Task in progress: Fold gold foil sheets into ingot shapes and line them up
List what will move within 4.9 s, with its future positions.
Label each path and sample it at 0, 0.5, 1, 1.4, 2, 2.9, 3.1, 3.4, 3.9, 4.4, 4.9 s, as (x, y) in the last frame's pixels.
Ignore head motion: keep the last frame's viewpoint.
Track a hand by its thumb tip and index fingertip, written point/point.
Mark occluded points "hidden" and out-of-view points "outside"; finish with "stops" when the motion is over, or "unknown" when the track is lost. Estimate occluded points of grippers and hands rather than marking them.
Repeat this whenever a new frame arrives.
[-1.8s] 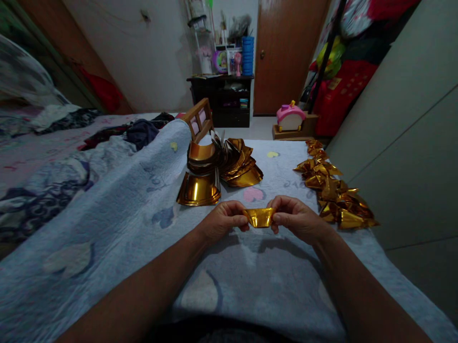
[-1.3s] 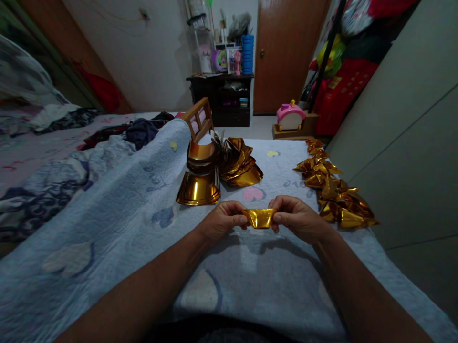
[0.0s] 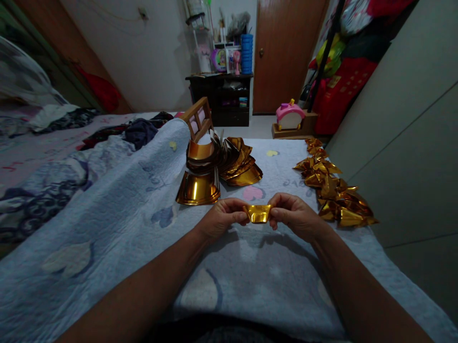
folded gold foil ingot: (258, 214) (258, 214) (258, 213) (258, 212) (259, 205) (262, 208) (265, 202) (283, 186) (333, 176) (338, 176) (353, 193)
left hand: (249, 217)/(249, 210) (250, 216)/(247, 210) (249, 215)/(245, 211) (249, 214)/(242, 213) (248, 214)/(250, 216) (243, 210)/(253, 207) (240, 207)/(249, 201) (240, 208)/(249, 202) (241, 211)/(249, 206) (242, 211)/(250, 209) (227, 198)/(233, 196)
right hand: (271, 212)/(271, 212) (270, 210)/(272, 211) (272, 210)/(272, 208) (271, 207)/(272, 207) (274, 193)/(267, 198) (273, 200)/(274, 203) (278, 197)/(279, 199) (300, 189)/(299, 191) (345, 181)/(337, 177) (340, 178)/(335, 176) (282, 196)/(275, 195)

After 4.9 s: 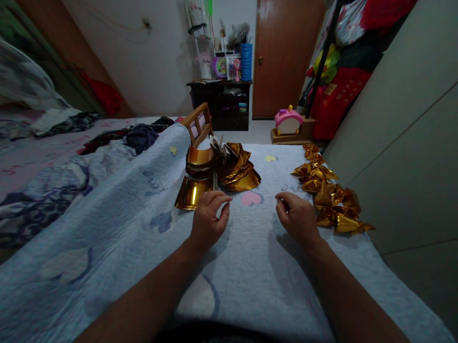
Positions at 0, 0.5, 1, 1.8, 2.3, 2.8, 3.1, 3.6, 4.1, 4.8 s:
gold foil sheet with white back: hidden hidden hidden (200, 190) (203, 186) (208, 176) (236, 189) (251, 202) (248, 214) (251, 226)
left hand: (226, 204)/(232, 201) (207, 186)/(210, 184) (212, 190)/(215, 190) (212, 188)/(214, 193) (211, 187)/(212, 192) (207, 184)/(206, 184) (226, 202)/(230, 204) (239, 217)/(241, 216) (241, 210)/(233, 193) (241, 221)/(249, 214)
right hand: (280, 201)/(273, 200) (276, 204)/(271, 204) (275, 206)/(270, 205) (275, 205)/(270, 205) (275, 205)/(271, 205) (275, 205)/(270, 205) (274, 205)/(269, 201) (275, 220)/(261, 209) (262, 221)/(258, 207) (262, 231)/(255, 228)

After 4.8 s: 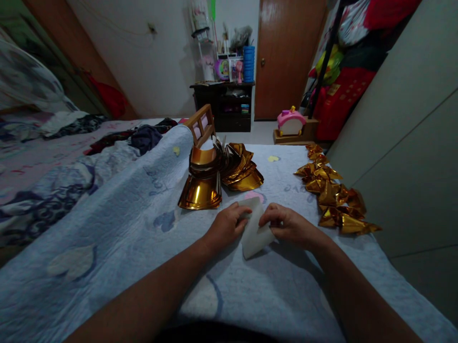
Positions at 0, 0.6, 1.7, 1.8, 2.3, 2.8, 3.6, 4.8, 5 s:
left hand: (245, 221)/(253, 214) (250, 227)/(259, 218) (254, 220)/(250, 198) (254, 219)/(251, 204) (250, 211)/(246, 210) (249, 210)/(245, 213) (249, 209)/(243, 214) (244, 219)/(244, 225) (244, 219)/(243, 224)
right hand: (266, 231)/(259, 228) (266, 226)/(269, 235) (261, 219)/(265, 221) (261, 218)/(266, 222) (261, 218)/(268, 226) (260, 221)/(266, 228) (260, 219)/(267, 227) (268, 215)/(266, 219) (267, 215)/(265, 219)

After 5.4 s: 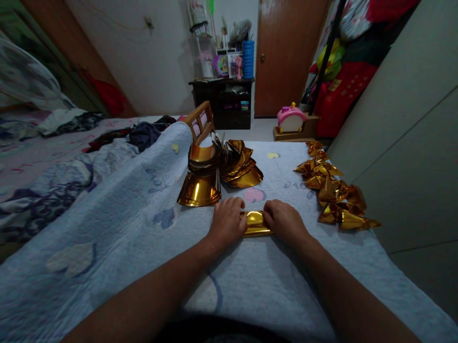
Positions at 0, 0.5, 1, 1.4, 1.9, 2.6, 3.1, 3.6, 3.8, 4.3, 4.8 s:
gold foil sheet with white back: (256, 223) (259, 224) (256, 223) (255, 223) (259, 224) (255, 224) (255, 219) (254, 216) (256, 218) (254, 214) (257, 212)
left hand: (243, 214)/(244, 210) (253, 224)/(253, 226) (256, 232)/(257, 226) (252, 236)/(255, 225) (252, 239)/(256, 225) (252, 246)/(257, 223) (253, 230)/(253, 227) (254, 221)/(253, 226) (251, 216)/(250, 223) (243, 205)/(242, 214) (247, 205)/(246, 213)
right hand: (266, 211)/(265, 216) (268, 213)/(262, 211) (260, 221)/(261, 221) (251, 229)/(260, 220) (266, 234)/(271, 215) (267, 238)/(265, 227) (261, 225)/(257, 232) (259, 219)/(260, 226) (265, 214)/(266, 220) (278, 197)/(274, 199) (265, 214)/(261, 212)

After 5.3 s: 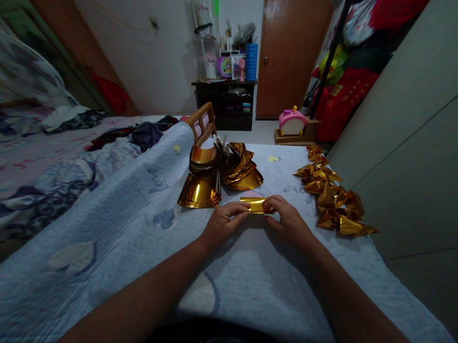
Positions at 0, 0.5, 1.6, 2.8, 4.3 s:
gold foil sheet with white back: (253, 205) (255, 219) (253, 220) (254, 221) (251, 219)
left hand: (248, 215)/(253, 215) (246, 230)/(250, 232) (246, 223)/(243, 226) (244, 223)/(243, 227) (249, 237)/(251, 239)
right hand: (270, 219)/(265, 214) (265, 228)/(263, 233) (265, 222)/(265, 226) (266, 223)/(264, 226) (260, 224)/(255, 228)

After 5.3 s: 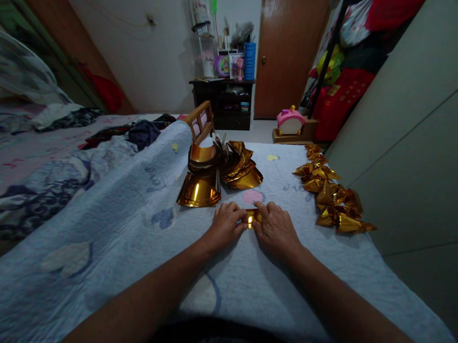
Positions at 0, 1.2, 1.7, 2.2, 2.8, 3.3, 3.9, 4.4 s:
gold foil sheet with white back: (251, 218) (253, 218) (252, 216) (255, 218) (252, 216) (255, 206) (259, 207) (262, 215)
left hand: (248, 225)/(248, 224) (248, 229)/(247, 225) (251, 221)/(251, 222) (250, 221)/(253, 224) (243, 213)/(246, 217) (244, 209)/(248, 209) (246, 213)/(249, 208) (246, 214)/(247, 204)
right hand: (255, 221)/(254, 205) (263, 225)/(258, 224) (254, 222)/(251, 221) (261, 219)/(258, 223) (275, 206)/(270, 210) (265, 209)/(263, 194) (262, 222)/(258, 198) (262, 222)/(265, 220)

